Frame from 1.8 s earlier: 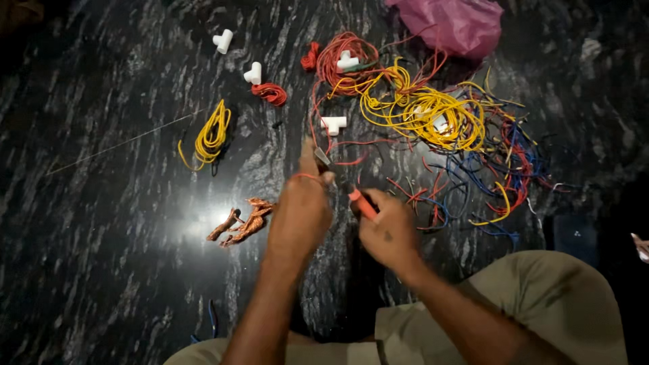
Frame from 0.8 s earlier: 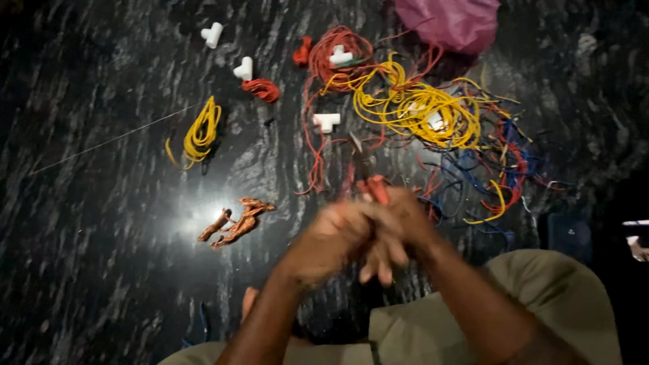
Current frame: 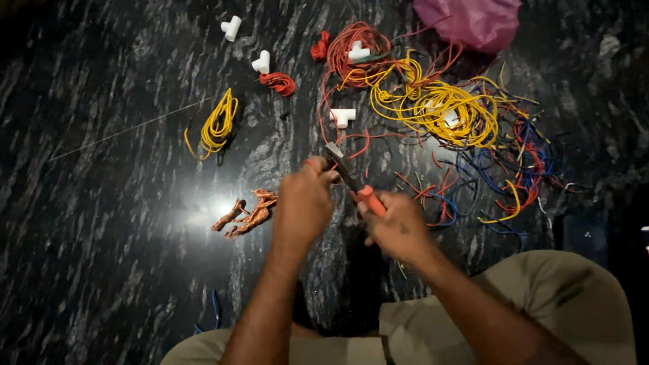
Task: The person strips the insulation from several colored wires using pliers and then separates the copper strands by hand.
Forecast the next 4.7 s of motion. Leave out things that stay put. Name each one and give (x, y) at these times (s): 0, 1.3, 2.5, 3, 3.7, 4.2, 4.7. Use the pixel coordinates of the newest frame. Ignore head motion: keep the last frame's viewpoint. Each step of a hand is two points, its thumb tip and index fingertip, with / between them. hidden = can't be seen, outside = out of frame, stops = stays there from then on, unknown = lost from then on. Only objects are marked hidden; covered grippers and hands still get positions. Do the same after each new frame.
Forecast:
orange-handled pliers: (360, 189) (365, 204) (447, 169) (365, 214) (378, 237) stops
short red wire with copper strands: (331, 168) (327, 192) (335, 183) (307, 170) (390, 185) (452, 206) (400, 205)
left hand: (331, 173)/(328, 171) (359, 207)/(330, 216) (371, 187)/(346, 194) (283, 175)/(309, 154) (361, 207)/(361, 196) (427, 268)/(427, 292) (399, 220)/(404, 221)
right hand: (359, 208)/(355, 204) (365, 224)/(380, 228) (417, 176)/(420, 175) (367, 221)/(379, 204) (423, 152)/(420, 161) (485, 130)/(480, 135) (404, 161)/(398, 165)

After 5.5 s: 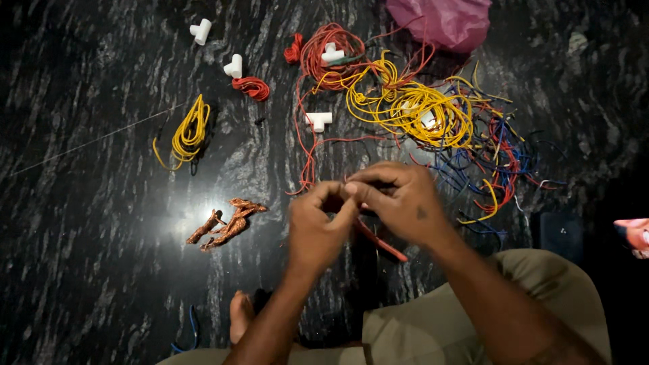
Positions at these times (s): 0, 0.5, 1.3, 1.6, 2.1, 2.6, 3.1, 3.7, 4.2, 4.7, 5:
short red wire with copper strands: (351, 198) (363, 209) (363, 199) (357, 195) (352, 193) (353, 195) (372, 191) (351, 189) (346, 194) (352, 187) (370, 181)
left hand: (352, 197)/(347, 194) (362, 204)/(371, 201) (365, 210)/(364, 209) (355, 202)/(345, 207) (356, 194)/(354, 196) (357, 196)/(346, 201) (367, 211)/(351, 214) (352, 194)/(344, 199) (345, 205)/(330, 189) (158, 334)/(136, 332) (142, 334)/(116, 333)
right hand: (354, 190)/(352, 183) (370, 179)/(360, 182) (362, 185)/(360, 178) (361, 180)/(361, 174) (361, 181)/(351, 175) (355, 185)/(352, 186) (402, 142)/(400, 150) (355, 184)/(352, 183) (346, 183)/(342, 185) (350, 178)/(348, 183) (373, 166)/(368, 163)

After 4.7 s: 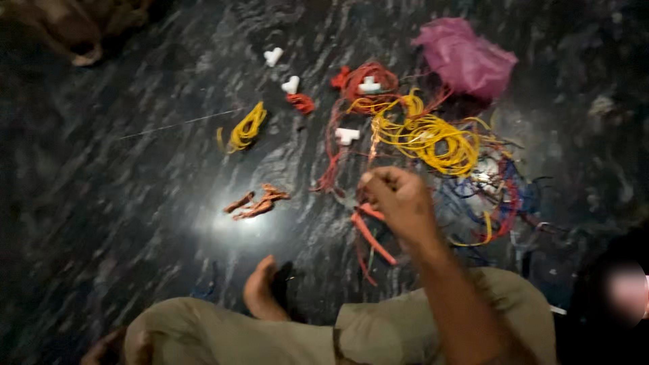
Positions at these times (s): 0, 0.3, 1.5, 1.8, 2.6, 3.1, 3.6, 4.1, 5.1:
orange-handled pliers: (365, 217) (365, 217) (365, 217) (365, 217) (365, 217) (365, 217) (365, 217) (369, 210) (383, 212)
short red wire with copper strands: (365, 188) (384, 182) (433, 218) (429, 233) (367, 208) (369, 199) (355, 204) (339, 194) (341, 195)
left hand: (153, 318)/(131, 314) (138, 316)/(110, 313) (190, 324)/(135, 311) (207, 357)/(160, 344) (372, 215)/(369, 214) (369, 208)/(369, 209) (352, 198)/(354, 203) (340, 188)/(340, 190) (344, 187)/(344, 190)
right hand: (365, 179)/(361, 184) (389, 168)/(384, 166) (443, 191)/(437, 171) (443, 211)/(436, 189) (379, 205)/(374, 200) (378, 193)/(375, 193) (372, 204)/(380, 197) (374, 225)/(390, 241) (383, 249)/(383, 249)

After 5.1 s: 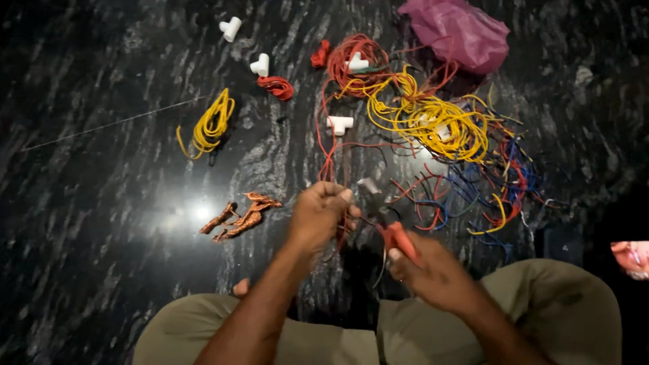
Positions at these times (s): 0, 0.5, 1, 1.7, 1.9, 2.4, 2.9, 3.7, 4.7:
orange-handled pliers: (389, 223) (385, 221) (381, 221) (382, 221) (382, 221) (385, 223) (395, 214) (447, 185) (375, 248)
short red wire with copper strands: (345, 201) (344, 202) (344, 203) (344, 202) (344, 202) (353, 207) (358, 210) (287, 161) (275, 142)
left hand: (347, 193)/(348, 196) (346, 195)/(344, 196) (348, 197)/(346, 197) (344, 192)/(345, 195) (344, 192)/(343, 194) (354, 201)/(357, 205) (360, 208)/(359, 215) (293, 164)/(294, 166) (279, 141)/(280, 142)
right hand: (389, 256)/(388, 255) (390, 244)/(390, 214) (388, 248)/(386, 220) (387, 244)/(396, 242) (387, 243)/(396, 241) (385, 245)/(397, 247) (388, 232)/(387, 240) (439, 203)/(439, 213) (384, 269)/(386, 256)

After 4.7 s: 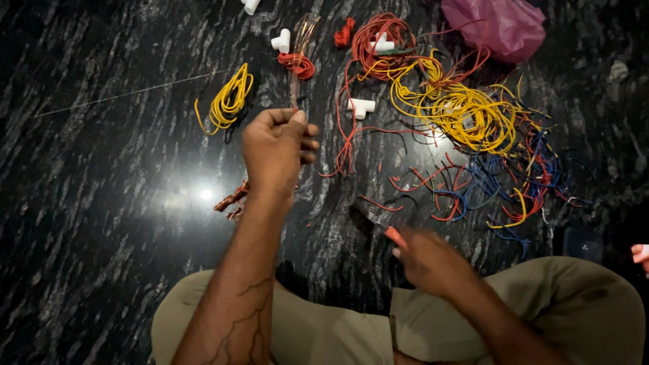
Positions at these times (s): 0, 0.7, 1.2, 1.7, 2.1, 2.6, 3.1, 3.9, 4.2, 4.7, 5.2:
orange-handled pliers: (387, 231) (383, 236) (383, 236) (389, 216) (412, 191) (416, 194) (416, 194) (416, 194) (413, 191) (409, 202) (401, 191)
short red wire with copper strands: (297, 114) (304, 119) (305, 122) (308, 126) (312, 128) (314, 129) (289, 116) (308, 121) (345, 149) (361, 169) (361, 173)
pile of colored insulation scraps: (503, 176) (503, 176) (522, 174) stops
left hand: (301, 113)/(301, 115) (308, 120)/(306, 120) (309, 121)/(308, 122) (312, 126)/(310, 127) (314, 128)/(314, 130) (317, 130)/(317, 131) (292, 115)/(291, 115) (308, 123)/(309, 124) (347, 150)/(349, 154) (365, 170)/(363, 172) (367, 170)/(364, 173)
right hand: (395, 253)/(398, 240) (388, 204)/(375, 191) (455, 189)/(445, 176) (390, 234)/(401, 217) (406, 212)/(431, 191) (405, 234)/(416, 236) (397, 202)/(397, 166) (406, 193)/(416, 182) (410, 232)/(434, 200) (406, 232)/(395, 224) (401, 224)/(397, 209)

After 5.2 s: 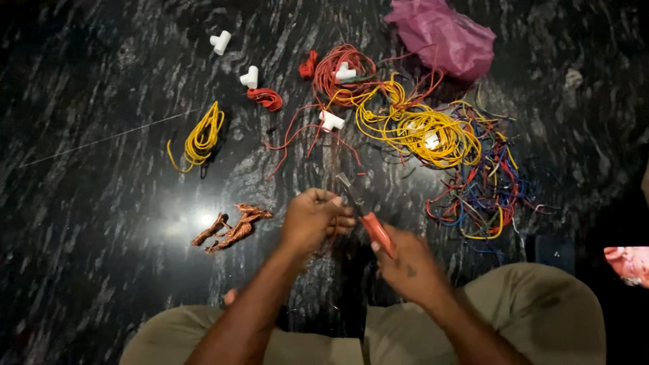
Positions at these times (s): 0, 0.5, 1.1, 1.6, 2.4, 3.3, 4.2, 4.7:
orange-handled pliers: (367, 218) (367, 217) (363, 218) (375, 221) (369, 226) (456, 181) (362, 242) (380, 211)
short red wire with copper strands: (335, 201) (331, 200) (331, 202) (339, 202) (338, 205) (281, 179) (298, 174) (340, 195)
left hand: (339, 198)/(337, 200) (334, 198)/(335, 200) (335, 199)/(337, 203) (340, 202)/(340, 203) (344, 206)/(343, 210) (293, 197)/(297, 200) (298, 172)/(298, 171) (341, 190)/(341, 193)
right hand: (374, 248)/(371, 233) (375, 246)/(368, 226) (371, 244)/(369, 229) (377, 241)/(391, 243) (368, 246)/(373, 253) (448, 194)/(444, 202) (376, 259)/(373, 248) (385, 233)/(380, 219)

